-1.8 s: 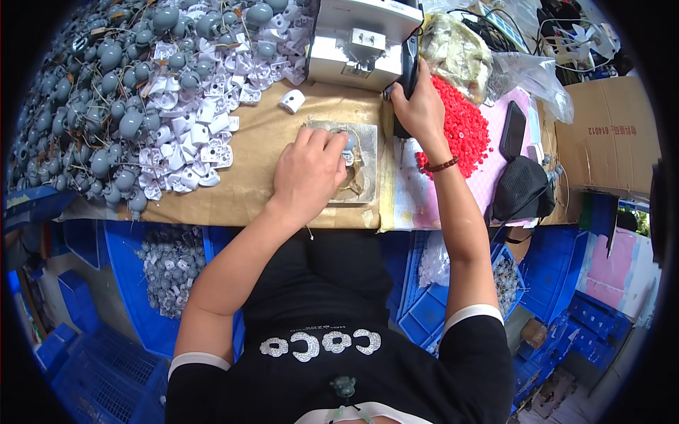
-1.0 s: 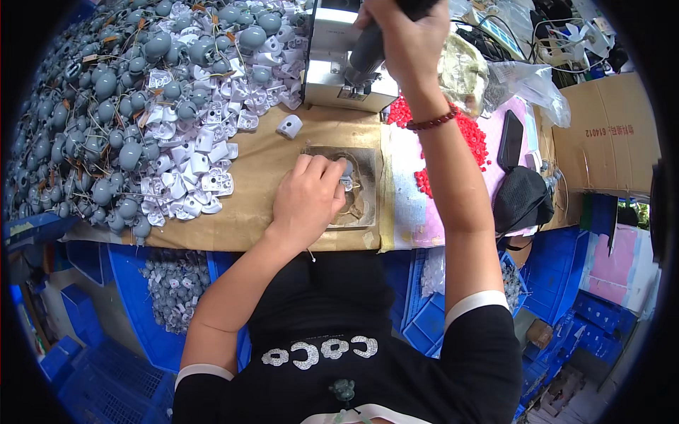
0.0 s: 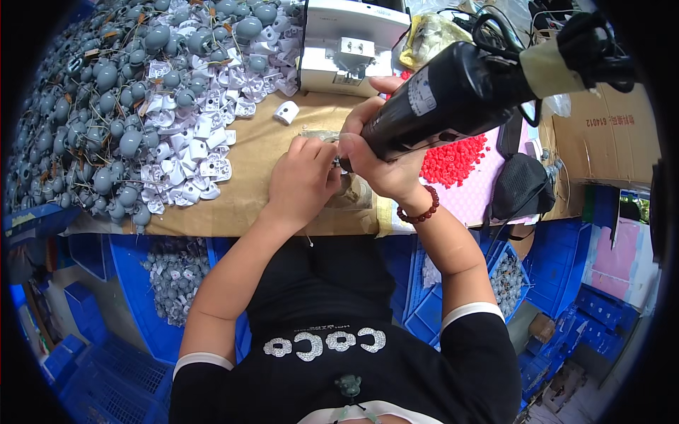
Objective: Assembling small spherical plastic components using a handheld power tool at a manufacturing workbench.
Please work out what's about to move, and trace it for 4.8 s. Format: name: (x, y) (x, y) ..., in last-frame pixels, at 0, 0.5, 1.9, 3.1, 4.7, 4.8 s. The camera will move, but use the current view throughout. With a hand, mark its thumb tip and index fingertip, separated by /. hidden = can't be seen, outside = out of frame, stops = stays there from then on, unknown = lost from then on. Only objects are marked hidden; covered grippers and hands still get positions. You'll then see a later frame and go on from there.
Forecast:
black electric screwdriver: (435, 104) (424, 105) (397, 90) stops
white plastic housing: (285, 112) (285, 112) (285, 112) (285, 112) (331, 163) (334, 163)
left hand: (335, 171)/(336, 155) (333, 172)/(334, 157) (322, 177)/(325, 154) (233, 197)/(251, 171) (215, 38)/(218, 39) (213, 27)/(218, 30)
right hand: (341, 139)/(369, 78) (333, 147)/(359, 84) (373, 96)/(365, 103) (421, 149)/(423, 144) (345, 177)/(337, 165) (346, 174)/(339, 160)

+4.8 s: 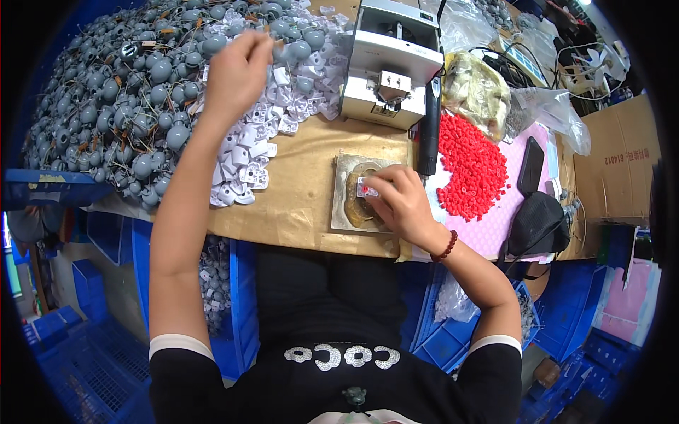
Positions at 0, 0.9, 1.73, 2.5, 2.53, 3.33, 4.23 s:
gray spherical component with cord: (278, 52) (287, 51) (332, 199) (336, 191) (339, 190) (420, 174) (372, 176)
left hand: (269, 45)/(274, 48) (290, 62)/(283, 35) (350, 209)/(353, 177) (343, 215)/(354, 192) (345, 214)/(357, 189) (353, 211)/(367, 188) (356, 204)/(365, 186)
right hand: (375, 198)/(370, 184) (294, 46)/(287, 43) (380, 166)/(374, 158) (379, 212)/(371, 198) (380, 213)/(372, 199) (408, 186)/(412, 165) (372, 187)/(375, 158)

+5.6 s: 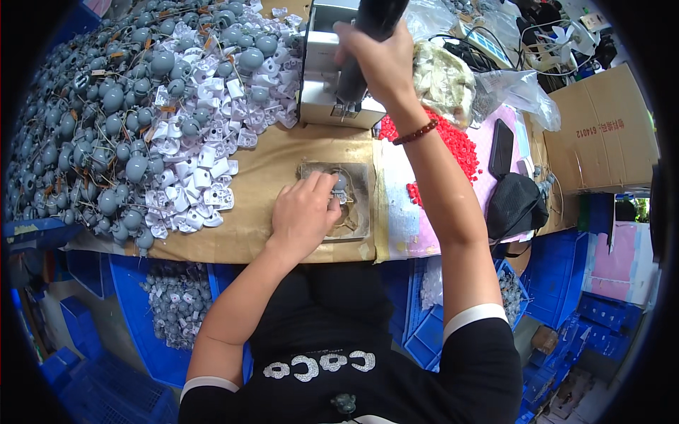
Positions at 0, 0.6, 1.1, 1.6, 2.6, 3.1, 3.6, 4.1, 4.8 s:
black electric screwdriver: (369, 37) (415, 111) (422, 137) (408, 149) (392, 122) stops
gray spherical component with cord: (339, 185) (334, 187) (331, 190) (327, 196) (341, 189) (272, 216) hidden hidden hidden
left hand: (334, 202)/(333, 183) (332, 200)/(334, 182) (333, 202)/(331, 186) (333, 202)/(328, 187) (330, 205)/(333, 184) (263, 234)/(265, 211) (232, 180)/(238, 165) (318, 206)/(319, 189) (191, 36)/(197, 24)
right hand: (327, 45)/(341, 39) (337, 150)/(357, 133) (337, 170)/(356, 158) (329, 189)/(341, 153) (355, 177)/(358, 167) (366, 159)/(359, 159) (419, 166)/(413, 162) (405, 168)/(404, 161) (344, 205)/(337, 197)

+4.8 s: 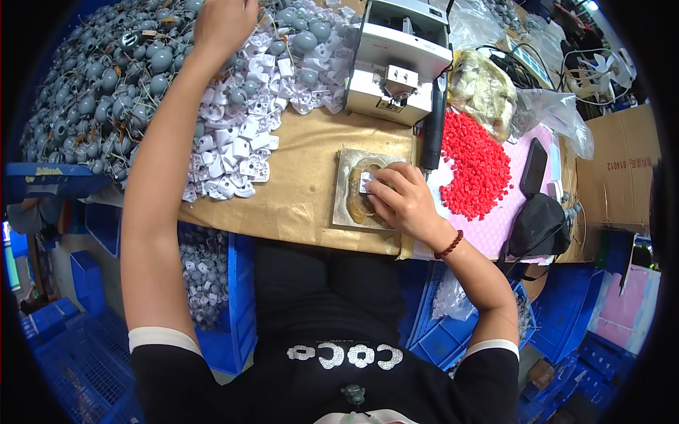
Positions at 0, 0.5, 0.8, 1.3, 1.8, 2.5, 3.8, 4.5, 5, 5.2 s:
gray spherical component with cord: hidden hidden hidden hidden (354, 131) (342, 216) (369, 188) (407, 160) (374, 172) (376, 171)
left hand: (248, 11)/(255, 1) (255, 3)/outside outside outside (367, 152)/(374, 109) (349, 218)/(353, 202) (354, 208)/(371, 185) (353, 208)/(370, 185) (354, 202)/(364, 189) (365, 195)/(372, 174)
right hand: (378, 196)/(374, 186) (397, 189)/(400, 161) (410, 153)/(413, 124) (413, 139)/(406, 126) (389, 166)/(373, 132) (379, 194)/(372, 186) (413, 203)/(415, 188) (404, 172)/(400, 151) (372, 183)/(382, 167) (373, 183)/(383, 161)

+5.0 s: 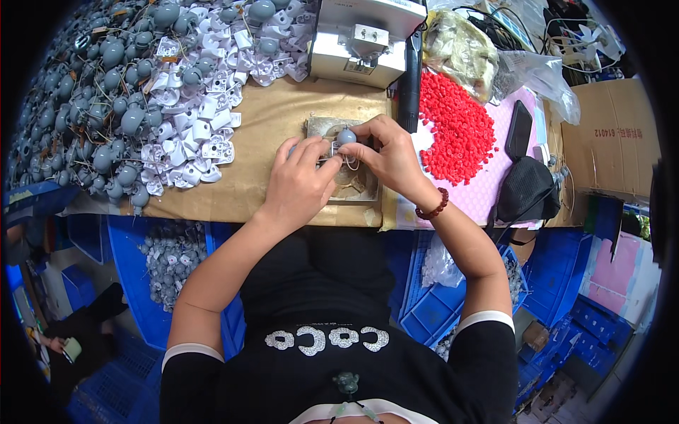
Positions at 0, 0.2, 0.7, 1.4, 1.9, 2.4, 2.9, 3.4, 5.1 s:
black electric screwdriver: (410, 85) (410, 85) (411, 77) outside (428, 47) (433, 65) (443, 85) (434, 78) (408, 85)
left hand: (326, 174)/(336, 158) (337, 165)/(343, 141) (341, 157)/(347, 135) (341, 160)/(346, 137) (342, 159)/(343, 139) (341, 158)/(345, 139) (341, 161)/(341, 142) (340, 159)/(341, 139) (191, 260)/(192, 241)
right hand: (344, 151)/(354, 133) (345, 151)/(355, 127) (399, 82)/(424, 58) outside (351, 79)/(378, 58) (346, 105)/(364, 94) (335, 129)/(350, 119) (345, 116)/(365, 92) (416, 124)/(417, 120)

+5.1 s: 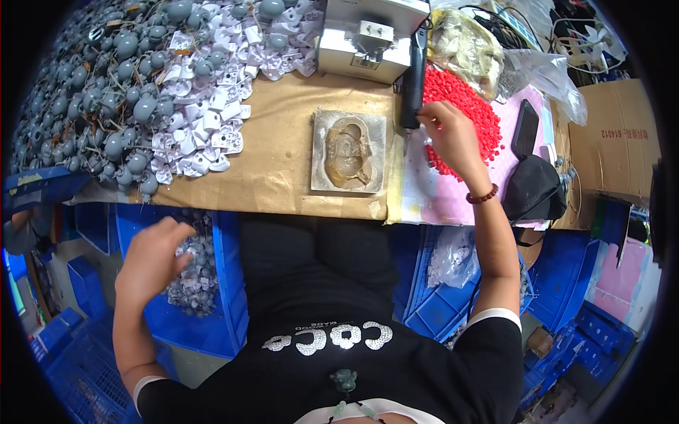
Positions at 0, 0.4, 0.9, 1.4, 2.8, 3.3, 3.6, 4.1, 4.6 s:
white plastic housing: hidden hidden (242, 127) (348, 148) stops
gray spherical component with cord: hidden hidden hidden hidden (278, 35) (312, 183) (320, 188) (320, 160) (399, 162)
left hand: (196, 247)/(198, 228) (233, 146)/(219, 141) (254, 135)/(244, 130) (350, 157)/(349, 146) outside (331, 177)/(336, 166) (335, 184)/(336, 174) (342, 186)/(344, 150) (343, 198)/(350, 145)
right hand: (421, 118)/(421, 114) (432, 121)/(430, 117) (435, 125)/(432, 121) (438, 131)/(434, 126) (409, 83)/(424, 45) (365, 156)/(358, 147) (362, 161)/(348, 146) (365, 166)/(355, 152) (401, 167)/(398, 150)

